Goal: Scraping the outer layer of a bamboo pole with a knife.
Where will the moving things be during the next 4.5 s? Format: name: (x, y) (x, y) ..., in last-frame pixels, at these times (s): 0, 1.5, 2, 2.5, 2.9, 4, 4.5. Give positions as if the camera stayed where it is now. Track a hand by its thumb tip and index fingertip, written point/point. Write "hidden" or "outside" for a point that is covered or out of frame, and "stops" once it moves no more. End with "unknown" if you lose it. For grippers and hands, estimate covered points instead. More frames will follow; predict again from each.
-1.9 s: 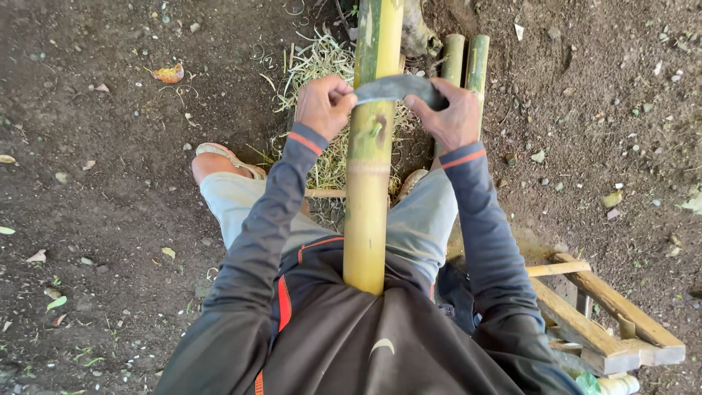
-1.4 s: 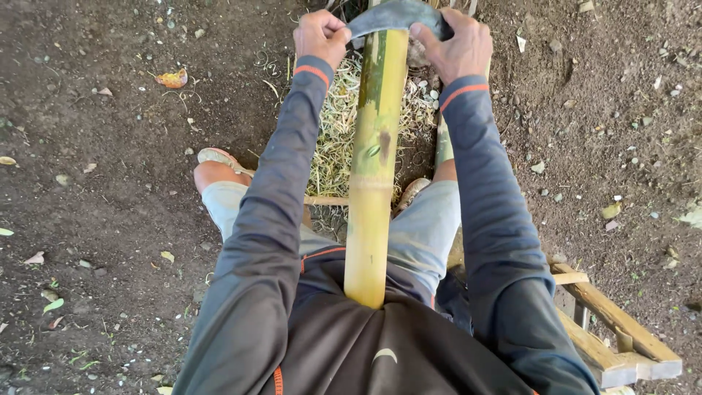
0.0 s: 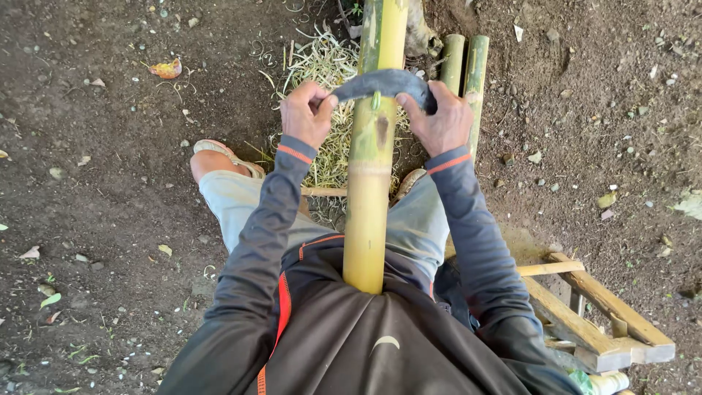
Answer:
curved dark-bladed knife: (391, 82) outside (407, 47) (401, 126) (404, 61) (402, 54) (407, 43)
left hand: (332, 99)/(326, 102) outside (349, 59)/(342, 64) (346, 146)/(340, 145) (351, 68)/(347, 70) (350, 69)/(341, 72) outside
right hand: (400, 97)/(428, 100) (419, 4)/(448, 6) (417, 61)/(447, 69) (411, 138)/(437, 142) (419, 78)/(448, 94) (400, 66)/(436, 71) outside

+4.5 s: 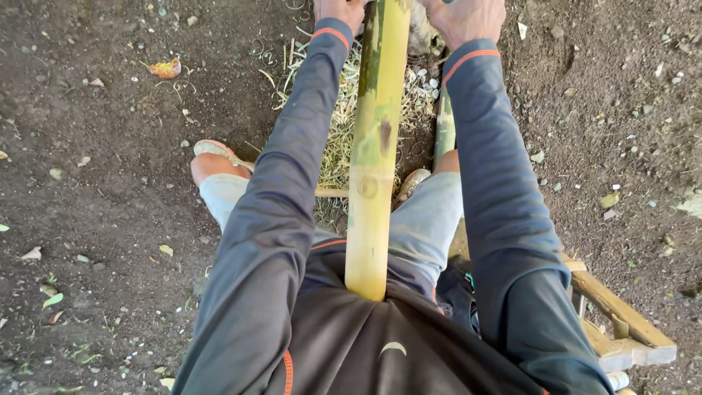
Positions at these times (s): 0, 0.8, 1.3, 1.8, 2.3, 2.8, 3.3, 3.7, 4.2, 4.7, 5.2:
curved dark-bladed knife: (406, 61) (414, 41) (401, 137) (407, 27) (403, 10) (407, 74) (396, 113) (404, 10) (401, 11) (404, 75) (424, 130)
thick yellow-green bamboo pole: (374, 151) (374, 151) (374, 151) (374, 151) (374, 151) (374, 151) (374, 151) (374, 151) (374, 151) (374, 151) (369, 182)
left hand: outside (362, 50)/(354, 51) (344, 143)/(336, 149) (357, 41)/(354, 42) (364, 8)/(351, 9) (357, 83)/(351, 87) (343, 126)/(339, 130) (359, 18)/(356, 19) (358, 16)/(354, 17) (353, 88)/(350, 93) (341, 206)/(361, 191)
right hand: outside (416, 58)/(452, 54) (402, 143)/(442, 149) (411, 43)/(449, 34) (418, 12)/(452, 4) (411, 87)/(450, 86) (395, 124)/(435, 125) (415, 19)/outside (410, 13)/(449, 5) (407, 87)/(448, 84) (434, 150)/(458, 160)

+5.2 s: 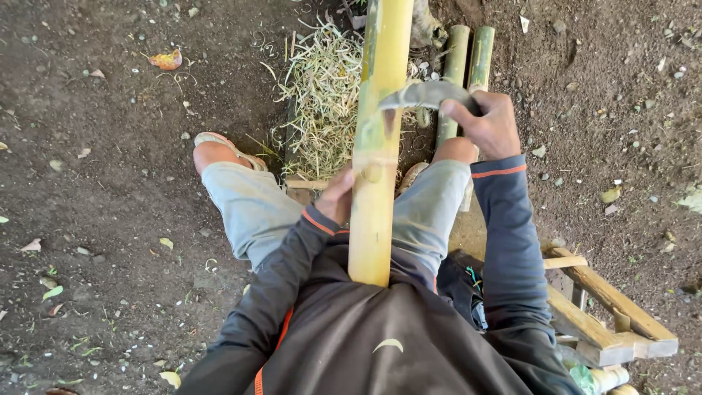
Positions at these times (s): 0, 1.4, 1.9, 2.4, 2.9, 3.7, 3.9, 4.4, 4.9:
curved dark-bladed knife: (432, 93) (420, 18) outside outside (418, 11) (414, 29) outside outside (419, 9)
left hand: (348, 167)/(368, 156) (376, 12)/outside outside outside (373, 3)/(362, 2) (368, 23)/(361, 27) outside outside (370, 13)/(360, 14)
right hand: (441, 112)/(465, 125) (430, 31)/(449, 60) outside outside (414, 22)/(439, 41) (412, 39)/(437, 54) outside/(439, 12) outside (414, 23)/(447, 38)

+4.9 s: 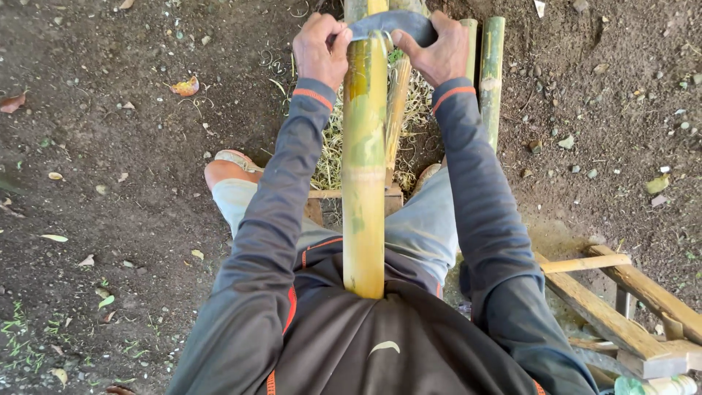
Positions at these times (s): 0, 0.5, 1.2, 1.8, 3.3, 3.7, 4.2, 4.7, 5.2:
curved dark-bladed knife: (397, 22) (395, 107) outside (431, 77) outside (396, 62) (395, 41) outside (398, 74)
left hand: (350, 32)/(338, 35) (347, 118)/(341, 125) unknown
right hand: (394, 35)/(431, 45) (398, 109)/(429, 115) outside/(427, 0) (434, 90)/(448, 88) (392, 6)/(433, 14) (395, 72)/(434, 74) (392, 57)/(423, 61) outside/(431, 12) (396, 86)/(436, 96)

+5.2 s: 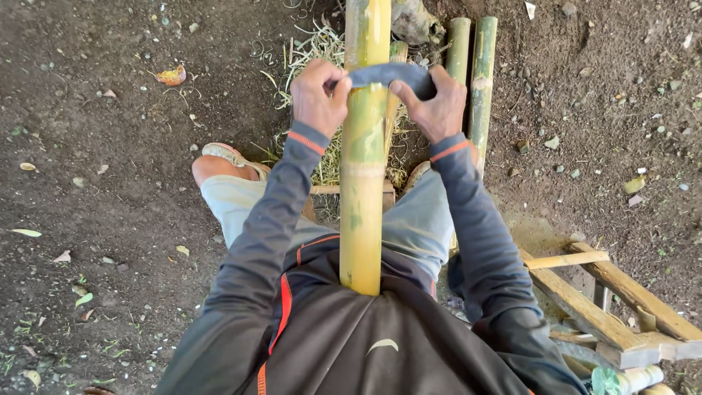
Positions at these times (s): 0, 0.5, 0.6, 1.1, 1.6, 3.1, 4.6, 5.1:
curved dark-bladed knife: (395, 74) (399, 29) outside outside (395, 32) outside (408, 85) outside
left hand: (347, 82)/(340, 85) (349, 37)/(347, 37) (349, 2)/outside outside (349, 42)/(340, 42) outside (318, 80)/(321, 79) (360, 0)/outside
right hand: (393, 85)/(431, 98) (395, 42)/(424, 38) (394, 8)/(419, 2) outside (393, 44)/(424, 38) outside (406, 98)/(440, 91) unknown

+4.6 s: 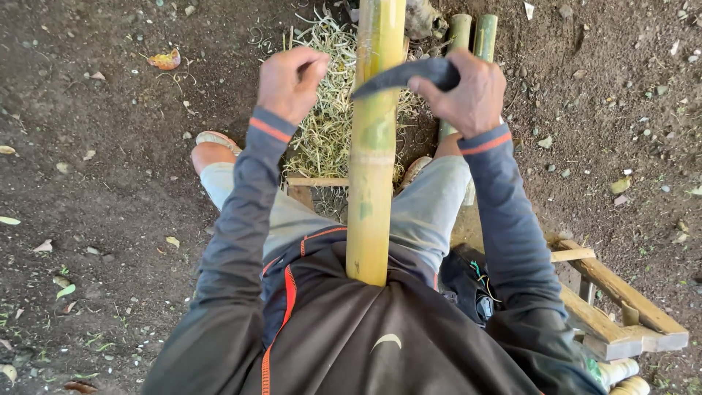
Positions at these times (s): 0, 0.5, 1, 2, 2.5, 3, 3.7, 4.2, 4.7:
curved dark-bladed knife: (412, 72) outside outside (404, 89) (413, 8) outside (408, 107) (417, 18) outside
left hand: (322, 62)/(324, 62) outside outside (356, 106)/(348, 105) (365, 24)/(361, 23) outside (361, 123)/(351, 126) (369, 39)/(363, 40) outside

